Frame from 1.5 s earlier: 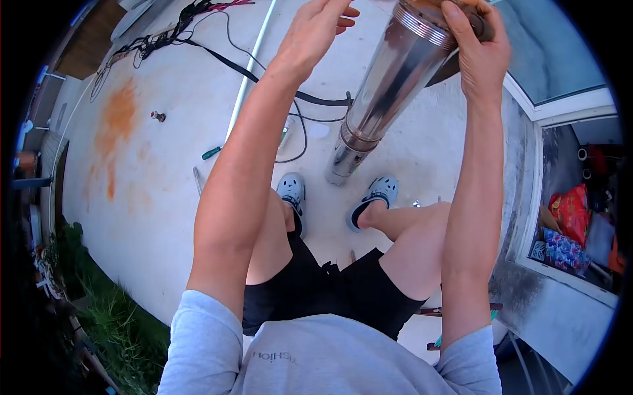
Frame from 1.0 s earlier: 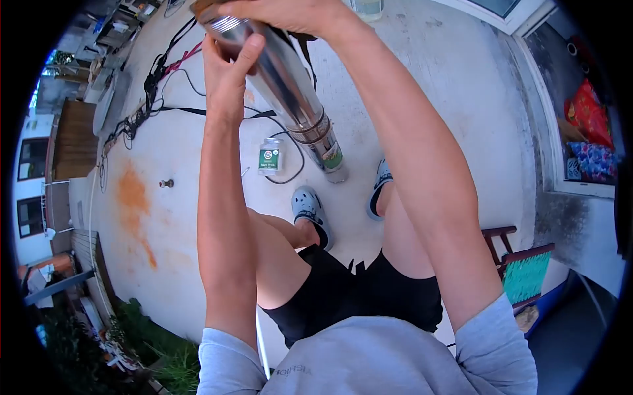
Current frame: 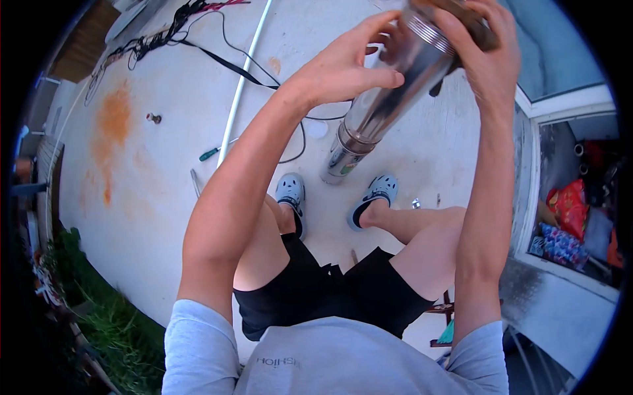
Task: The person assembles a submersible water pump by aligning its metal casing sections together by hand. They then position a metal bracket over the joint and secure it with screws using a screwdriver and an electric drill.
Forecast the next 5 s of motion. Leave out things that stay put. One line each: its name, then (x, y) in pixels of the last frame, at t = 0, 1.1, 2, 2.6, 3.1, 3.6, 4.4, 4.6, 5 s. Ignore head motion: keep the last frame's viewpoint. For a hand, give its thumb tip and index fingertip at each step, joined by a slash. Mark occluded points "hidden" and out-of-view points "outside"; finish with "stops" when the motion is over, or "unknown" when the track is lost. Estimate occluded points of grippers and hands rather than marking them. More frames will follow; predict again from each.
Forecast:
stainless steel submersible pump: (391, 97) (449, 167) (432, 159) (422, 146) (418, 144) stops
left hand: (402, 63)/(395, 23) (311, 110)/(314, 86) (304, 118)/(304, 99) (295, 111)/(299, 107) (307, 108)/(310, 90) (309, 107)/(312, 89) (295, 108)/(302, 100) (293, 111)/(299, 103) (308, 105)/(310, 84)
right hand: (445, 16)/(458, 4) (564, 169)/(553, 144) (567, 135)/(554, 104) (556, 104)/(543, 67) (552, 95)/(538, 67) stops

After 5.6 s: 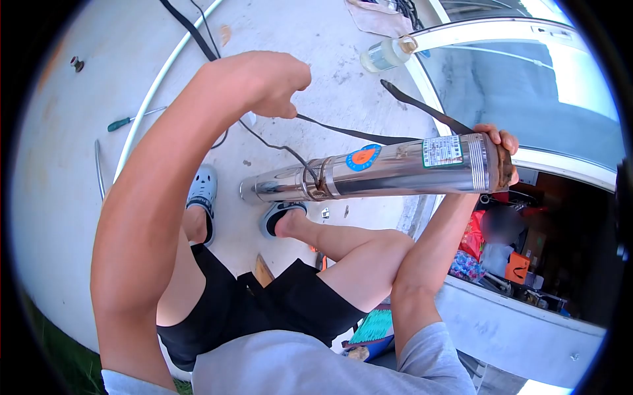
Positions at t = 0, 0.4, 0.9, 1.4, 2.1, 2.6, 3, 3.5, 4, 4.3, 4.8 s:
stainless steel submersible pump: (376, 172) (380, 172) (391, 167) (378, 172) (370, 172) stops

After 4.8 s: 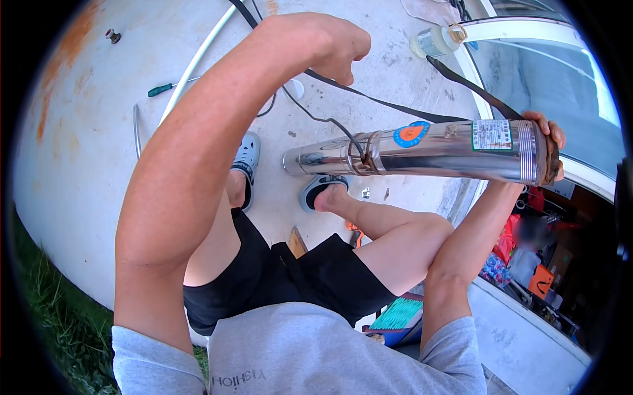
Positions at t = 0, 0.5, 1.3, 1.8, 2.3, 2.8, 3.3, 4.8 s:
stainless steel submersible pump: (419, 149) (420, 149) (419, 150) (421, 150) (420, 150) (413, 150) (418, 150) (443, 151)
left hand: (343, 79)/(349, 55) (343, 80)/(349, 55) (340, 79)/(345, 55) (340, 77)/(345, 53) (341, 76)/(346, 51) (332, 79)/(333, 63) (312, 49)/(315, 28) (341, 69)/(345, 47)
right hand: (561, 174)/(560, 150) (561, 179)/(560, 151) (562, 178)/(560, 150) (561, 179)/(561, 152) (563, 179)/(561, 151) (550, 181)/(552, 149) (556, 177)/(552, 147) (553, 170)/(553, 152)

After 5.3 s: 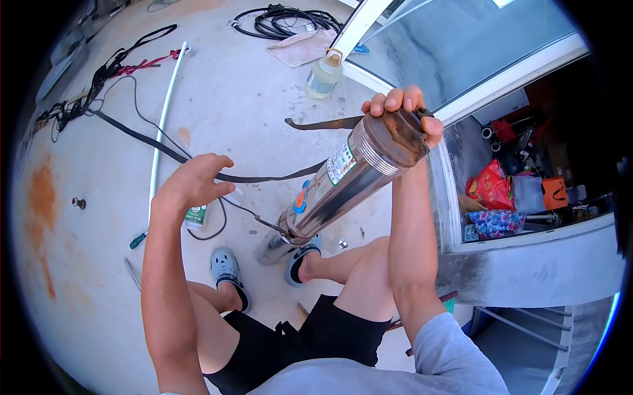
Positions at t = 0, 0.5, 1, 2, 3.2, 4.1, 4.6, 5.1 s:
stainless steel submersible pump: (326, 196) (331, 201) (338, 232) (385, 302) (365, 294) (271, 302) (275, 299) (262, 279)
left hand: (228, 188)/(226, 167) (234, 191)/(235, 167) (275, 226)/(274, 183) (407, 334)/(370, 230) (397, 282)/(395, 239) (373, 281)/(320, 245) (378, 280)/(336, 280) (375, 326)/(410, 265)
right hand: (429, 125)/(411, 111) (429, 127)/(410, 115) (425, 146)/(400, 129) (394, 292)/(386, 222) (369, 354)/(389, 253) (357, 305)/(368, 241) (363, 296)/(366, 243) (384, 280)/(384, 234)

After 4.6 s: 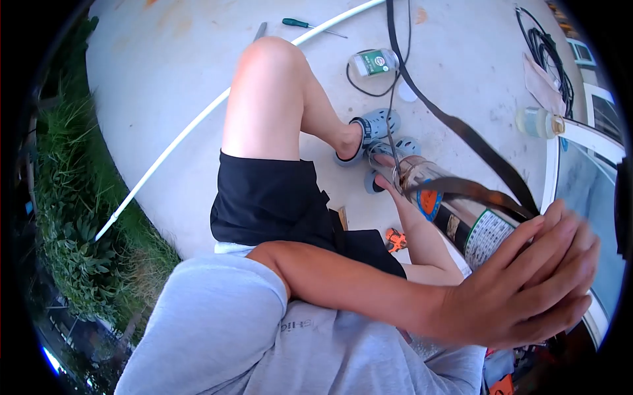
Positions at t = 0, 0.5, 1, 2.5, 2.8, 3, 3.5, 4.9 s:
stainless steel submersible pump: (450, 209) (445, 179) (440, 192) (466, 246) (436, 194) (435, 189) (430, 186) (550, 309)
left hand: (556, 301)/(577, 278) (514, 327)/(560, 313) (530, 343)/(590, 280) (536, 319)/(580, 238) (508, 370)/(574, 256) (529, 350)/(576, 260) (558, 313)/(579, 253) (565, 313)/(574, 291)
right hand: (530, 298)/(543, 267) (537, 302)/(545, 275) (529, 298)/(539, 268) (546, 341)/(564, 296) (525, 272)/(561, 251) (530, 270)/(552, 230) (542, 252)/(557, 213) (558, 280)/(556, 267)

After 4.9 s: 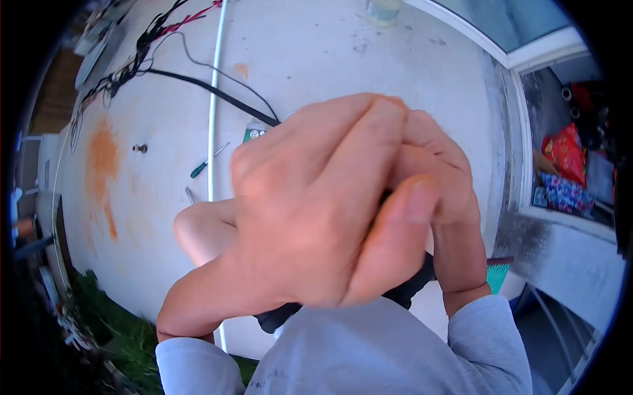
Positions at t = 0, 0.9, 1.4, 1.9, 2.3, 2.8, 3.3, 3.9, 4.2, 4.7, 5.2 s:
stainless steel submersible pump: (384, 199) (302, 206) (256, 230) (333, 181) (348, 162) (375, 145) (393, 144) (335, 172) (336, 161) (379, 148) (398, 153)
left hand: (405, 176)/(397, 130) (352, 189)/(396, 134) (287, 150)/(298, 145) (319, 194)/(331, 154) (340, 187)/(334, 149) (348, 173)/(342, 136) (365, 166)/(356, 132) (339, 189)/(321, 153) (330, 195)/(332, 145) (344, 180)/(354, 136) (355, 165)/(358, 131)
right hand: (364, 160)/(331, 166) (432, 151)/(407, 74) (324, 296)/(296, 197) (426, 285)/(401, 194) (517, 183)/(499, 125) (574, 131)/(546, 89) (545, 108)/(527, 85) (474, 203)/(502, 79) (425, 239)/(424, 64) (558, 137)/(521, 64) (588, 127)/(558, 78)

